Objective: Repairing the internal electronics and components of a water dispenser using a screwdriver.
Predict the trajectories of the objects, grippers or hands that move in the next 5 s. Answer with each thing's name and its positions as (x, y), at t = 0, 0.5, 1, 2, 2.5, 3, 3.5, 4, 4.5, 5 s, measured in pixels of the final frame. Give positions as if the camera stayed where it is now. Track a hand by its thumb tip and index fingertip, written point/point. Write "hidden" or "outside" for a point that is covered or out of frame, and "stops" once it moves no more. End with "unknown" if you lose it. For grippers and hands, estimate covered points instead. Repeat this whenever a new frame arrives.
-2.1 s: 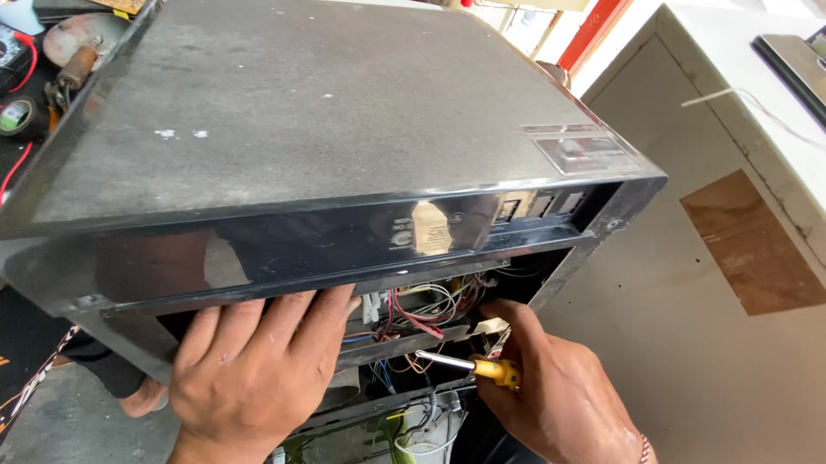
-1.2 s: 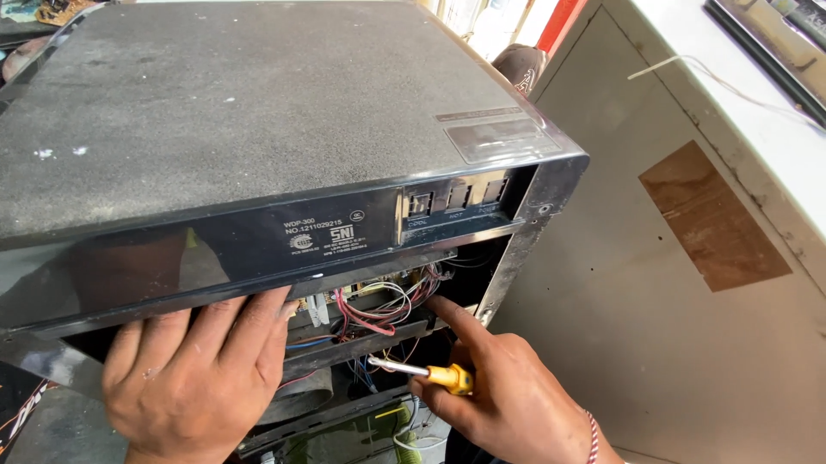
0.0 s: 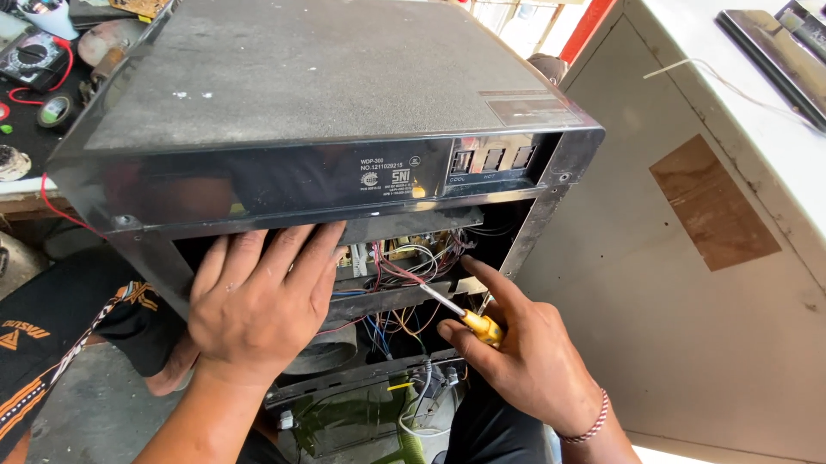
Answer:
yellow-handled screwdriver: (470, 318) (472, 416) (397, 341) (406, 311) (469, 400) outside (498, 458) outside outside outside
left hand: (337, 241)/(342, 217) (334, 249)/(341, 223) (334, 250)/(338, 220) (335, 254)/(334, 226) (325, 266)/(330, 240) (232, 414)/(255, 423) (273, 410)/(237, 383) (289, 398)/(255, 375) (286, 395)/(250, 352) (290, 394)/(257, 360)
right hand: (445, 327)/(461, 258) (441, 410)/(429, 389) (416, 361)/(398, 263) (379, 343)/(376, 263) (421, 424)/(416, 336) outside/(453, 455) outside/(466, 444) outside/(466, 446) outside outside

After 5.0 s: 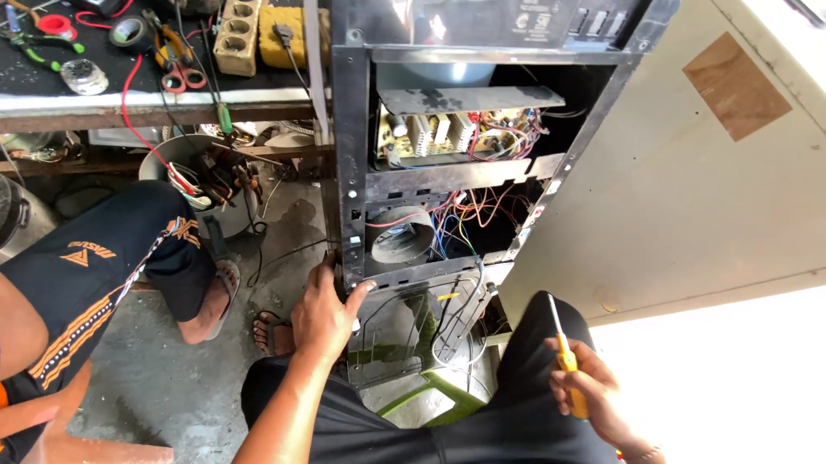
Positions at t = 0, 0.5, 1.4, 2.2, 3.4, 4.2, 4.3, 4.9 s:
yellow-handled screwdriver: (567, 357) (508, 362) (509, 368) (505, 365) (497, 361) (497, 356) stops
left hand: (371, 282)/(333, 260) (371, 282)/(339, 295) (371, 281)/(341, 292) (370, 280)/(344, 294) (371, 283)/(343, 284) (372, 284)/(341, 281) (372, 283)/(340, 278) (389, 290)/(353, 267)
right hand: (557, 376)/(546, 345) (510, 378)/(498, 354) (514, 377)/(502, 360) (511, 375)/(500, 359) (503, 370)/(495, 356) stops

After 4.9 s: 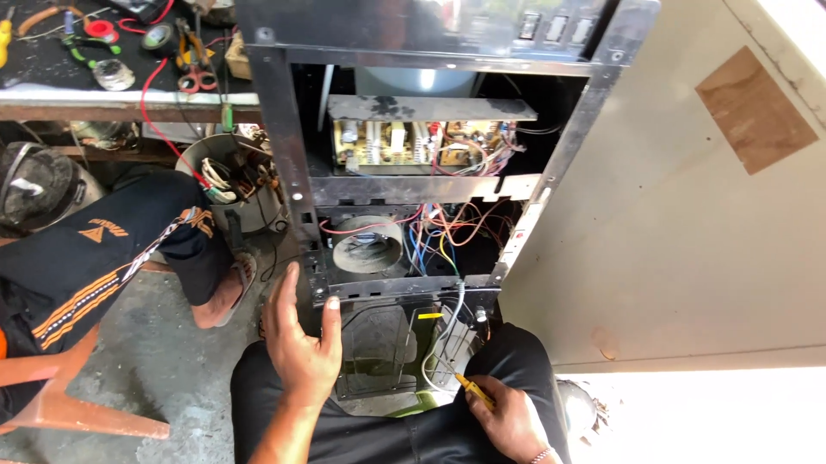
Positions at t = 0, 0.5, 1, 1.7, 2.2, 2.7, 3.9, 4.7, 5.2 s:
yellow-handled screwdriver: (472, 388) (496, 372) (496, 373) (495, 372) (495, 373) (494, 374) (498, 374) (498, 376) (505, 381)
left hand: (330, 300)/(293, 272) (362, 183)/(376, 155) (399, 251)/(389, 220) (411, 209)/(415, 212) (412, 209)/(416, 211) (415, 210)/(416, 206) (436, 195)/(408, 93) (446, 190)/(406, 87) (405, 168)/(406, 86)
right hand: (471, 398)/(468, 382) (497, 389)/(496, 377) (473, 382)/(477, 383) (472, 384)/(476, 382) (472, 383)/(478, 383) (471, 383)/(477, 383) (478, 379)/(481, 381) (479, 384)/(481, 384) (485, 391)/(483, 385)

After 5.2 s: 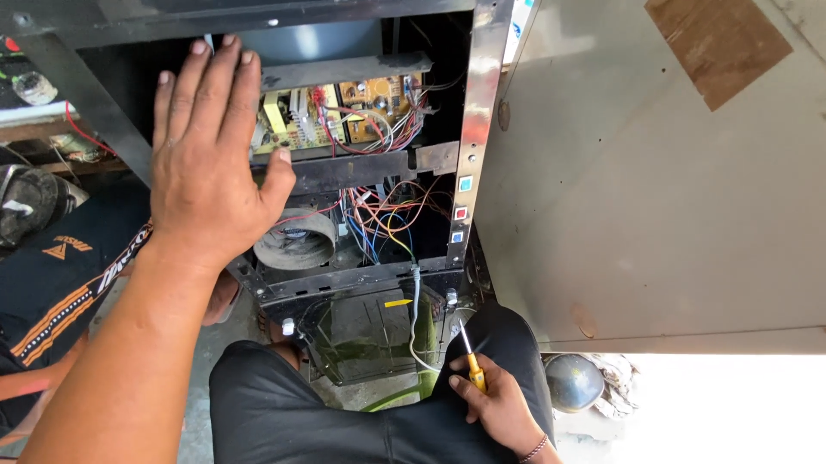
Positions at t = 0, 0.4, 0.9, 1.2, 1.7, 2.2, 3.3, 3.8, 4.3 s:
yellow-handled screwdriver: (475, 369) (478, 367) (474, 368) (473, 368) (471, 309) (435, 212) (361, 155) stops
right hand: (452, 380)/(452, 374) (458, 379)/(456, 374) (461, 390)/(462, 369) (471, 385)/(466, 366) (476, 347)/(472, 307) (438, 252)/(453, 217) (363, 194)/(374, 148) (364, 190)/(373, 146) (366, 188)/(378, 142)

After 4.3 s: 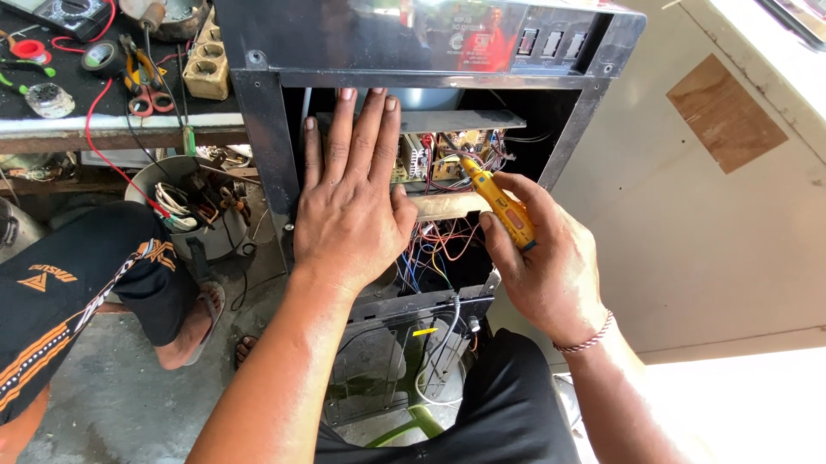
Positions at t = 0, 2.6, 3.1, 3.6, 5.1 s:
yellow-handled screwdriver: (488, 188) hidden hidden (503, 256) (516, 266)
right hand: (489, 220)/(499, 182) (534, 244)/(504, 246) (519, 239)/(491, 247) (488, 248)/(503, 276) (482, 248)/(507, 274)

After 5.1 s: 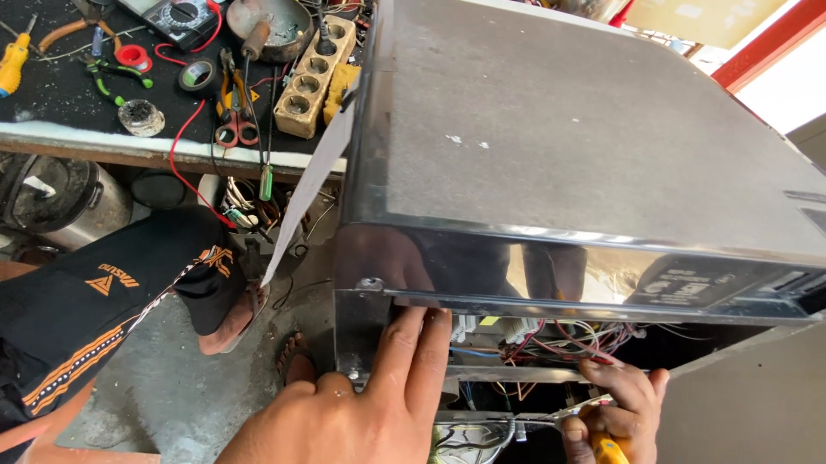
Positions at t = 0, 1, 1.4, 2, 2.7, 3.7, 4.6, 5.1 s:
yellow-handled screwdriver: (607, 451) outside (610, 460) (609, 460) (611, 458) (611, 454) (623, 463) outside
left hand: (382, 383)/(436, 314) (458, 322)/(459, 329) (609, 329)/(479, 306) (642, 357)/(551, 279) (631, 357)/(539, 275) (609, 346)/(562, 233) (527, 327)/(505, 268) (521, 318)/(467, 255)
right hand: (567, 416)/(588, 446) (582, 434)/(589, 434) (586, 433)/(591, 434) (590, 437)/(593, 438) (585, 434)/(593, 436) (585, 434)/(592, 436) (595, 448)/(602, 450) outside/(639, 463)

